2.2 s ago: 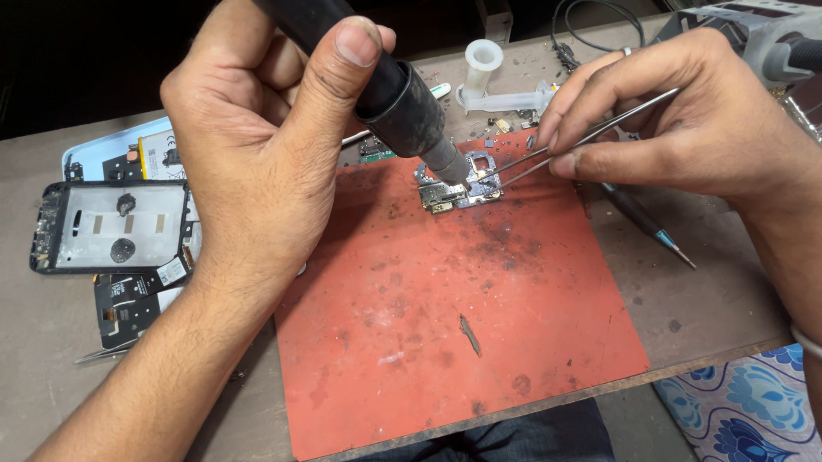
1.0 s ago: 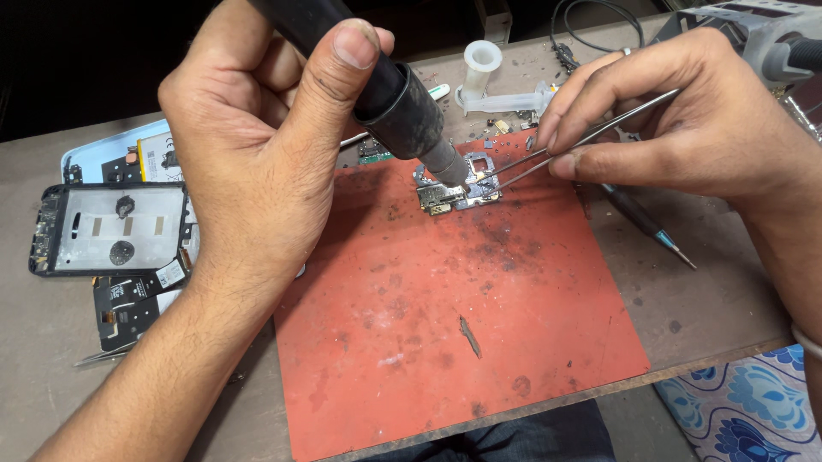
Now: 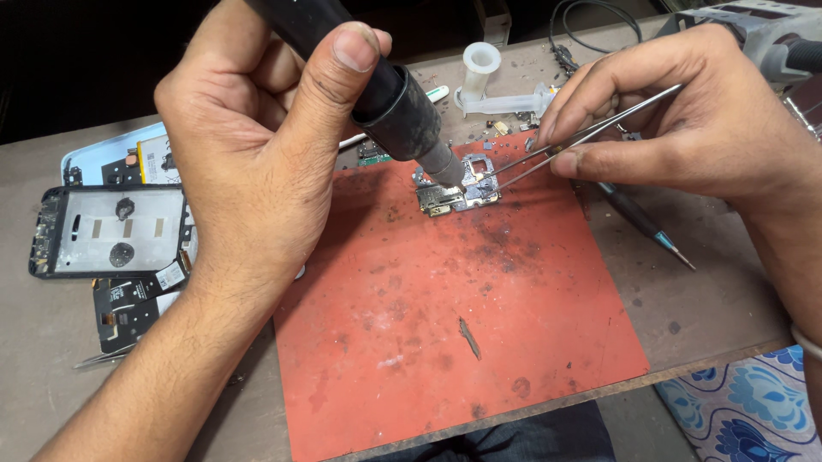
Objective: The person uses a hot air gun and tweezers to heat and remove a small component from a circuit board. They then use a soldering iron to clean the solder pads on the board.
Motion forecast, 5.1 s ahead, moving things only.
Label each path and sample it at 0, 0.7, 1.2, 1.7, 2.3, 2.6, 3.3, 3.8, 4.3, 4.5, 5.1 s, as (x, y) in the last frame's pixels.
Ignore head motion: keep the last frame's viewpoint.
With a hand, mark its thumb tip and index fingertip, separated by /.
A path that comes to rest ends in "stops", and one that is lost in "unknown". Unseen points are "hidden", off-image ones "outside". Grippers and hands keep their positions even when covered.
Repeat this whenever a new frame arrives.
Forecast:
black hot air gun: (380, 95) (386, 95) (394, 101) (389, 99) (400, 102) (402, 102) (380, 85) (379, 88) (377, 92) (382, 93) (383, 100)
left hand: (356, 42)/(342, 54) (358, 50)/(345, 52) (376, 45)/(354, 71) (370, 44)/(353, 66) (381, 56)/(364, 65) (384, 55)/(369, 55) (361, 25)/(341, 27) (354, 42)/(338, 52) (348, 50)/(339, 51) (349, 59)/(334, 54) (358, 51)/(343, 56)

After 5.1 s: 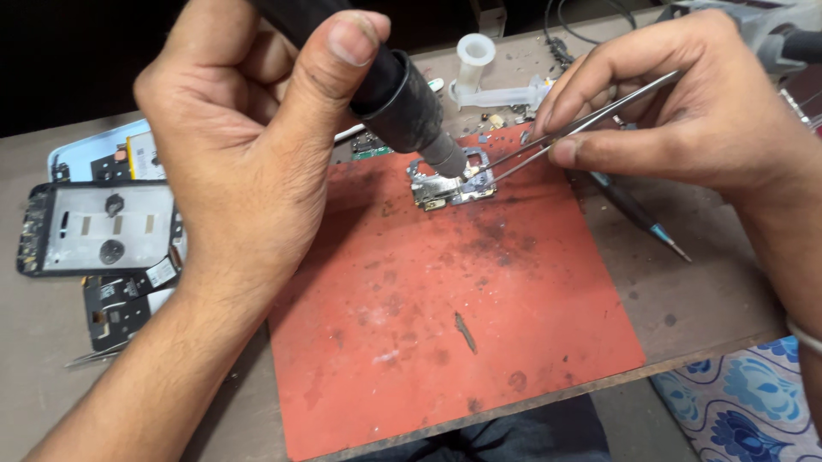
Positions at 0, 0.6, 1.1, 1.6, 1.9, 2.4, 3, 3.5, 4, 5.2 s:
left hand: (357, 32)/(340, 38) (373, 20)/(349, 35) (366, 20)/(341, 37) (368, 26)/(345, 36) (364, 15)/(339, 33) (363, 26)/(338, 43) (369, 17)/(345, 36) (370, 9)/(345, 36) (359, 10)/(344, 34) (363, 18)/(345, 39)

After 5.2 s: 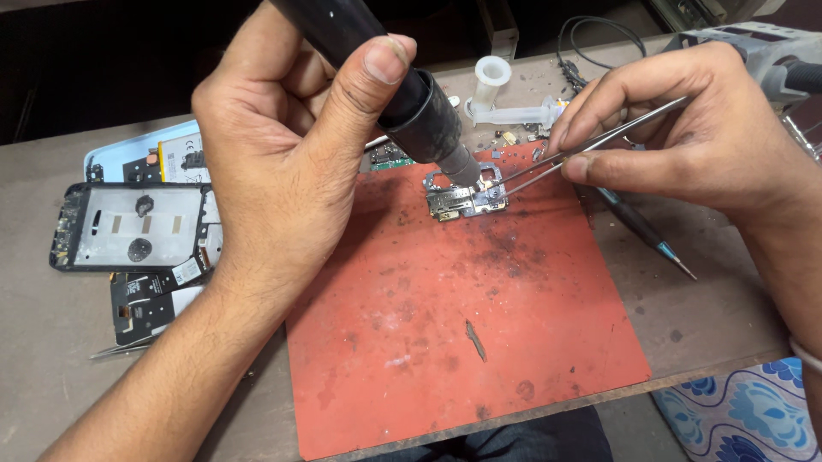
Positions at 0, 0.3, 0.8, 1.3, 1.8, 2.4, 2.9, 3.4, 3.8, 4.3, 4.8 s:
left hand: (390, 50)/(372, 67) (381, 47)/(362, 62) (388, 48)/(370, 58) (388, 46)/(372, 54) (396, 43)/(375, 53) (392, 51)/(375, 60) (394, 57)/outside (393, 53)/(377, 52) (393, 47)/(373, 58) (384, 57)/outside (379, 47)/outside

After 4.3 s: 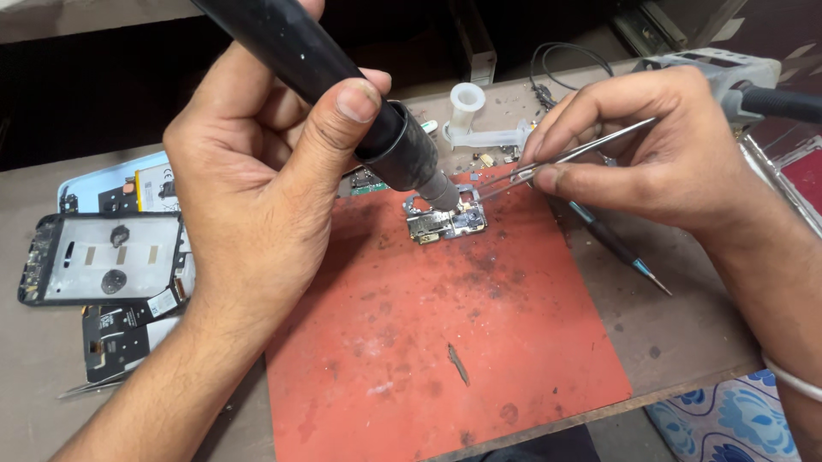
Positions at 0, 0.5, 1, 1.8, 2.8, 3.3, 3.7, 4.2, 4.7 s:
left hand: (362, 89)/(331, 26) (357, 80)/outside (361, 83)/(315, 1) (370, 88)/(348, 77) (375, 86)/(352, 92) (365, 86)/(343, 99) stops

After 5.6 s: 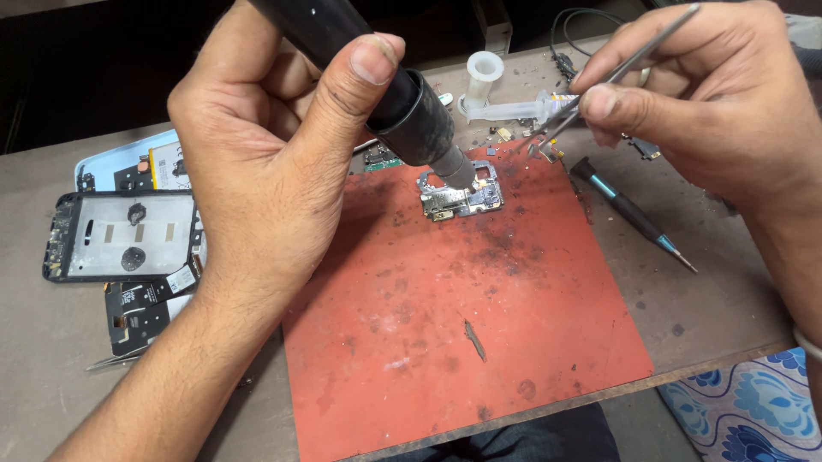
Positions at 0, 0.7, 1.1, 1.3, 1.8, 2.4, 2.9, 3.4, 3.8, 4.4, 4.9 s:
metal tweezers: (609, 81) (587, 134) (581, 120) (580, 125) (580, 136) (580, 143) stops
right hand: (590, 104)/(587, 80) (575, 163)/(565, 134) (574, 145)/(571, 123) (577, 149)/(576, 125) (575, 157)/(575, 134) (574, 163)/(579, 143) stops

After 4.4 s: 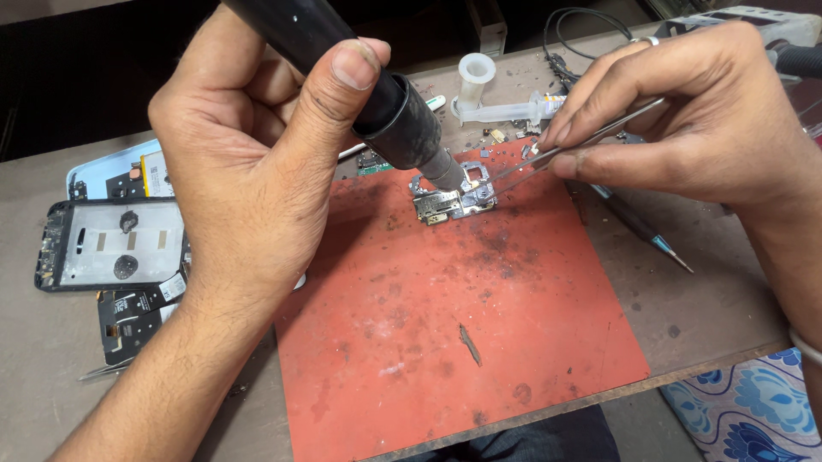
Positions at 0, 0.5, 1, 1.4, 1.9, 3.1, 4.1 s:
metal tweezers: (577, 142) (576, 145) (576, 142) (557, 146) (554, 149) (549, 151) (542, 157)
left hand: (360, 60)/(342, 67) (364, 57)/(342, 70) (362, 59)/(344, 70) (363, 60)/(345, 71) (339, 48)/(326, 59) (344, 53)/(331, 57) (344, 59)/(334, 57)
right hand: (572, 163)/(575, 145) (570, 165)/(572, 147) (570, 164)/(571, 144) (566, 164)/(561, 140) (565, 169)/(558, 141) (566, 172)/(546, 140) (560, 175)/(542, 147)

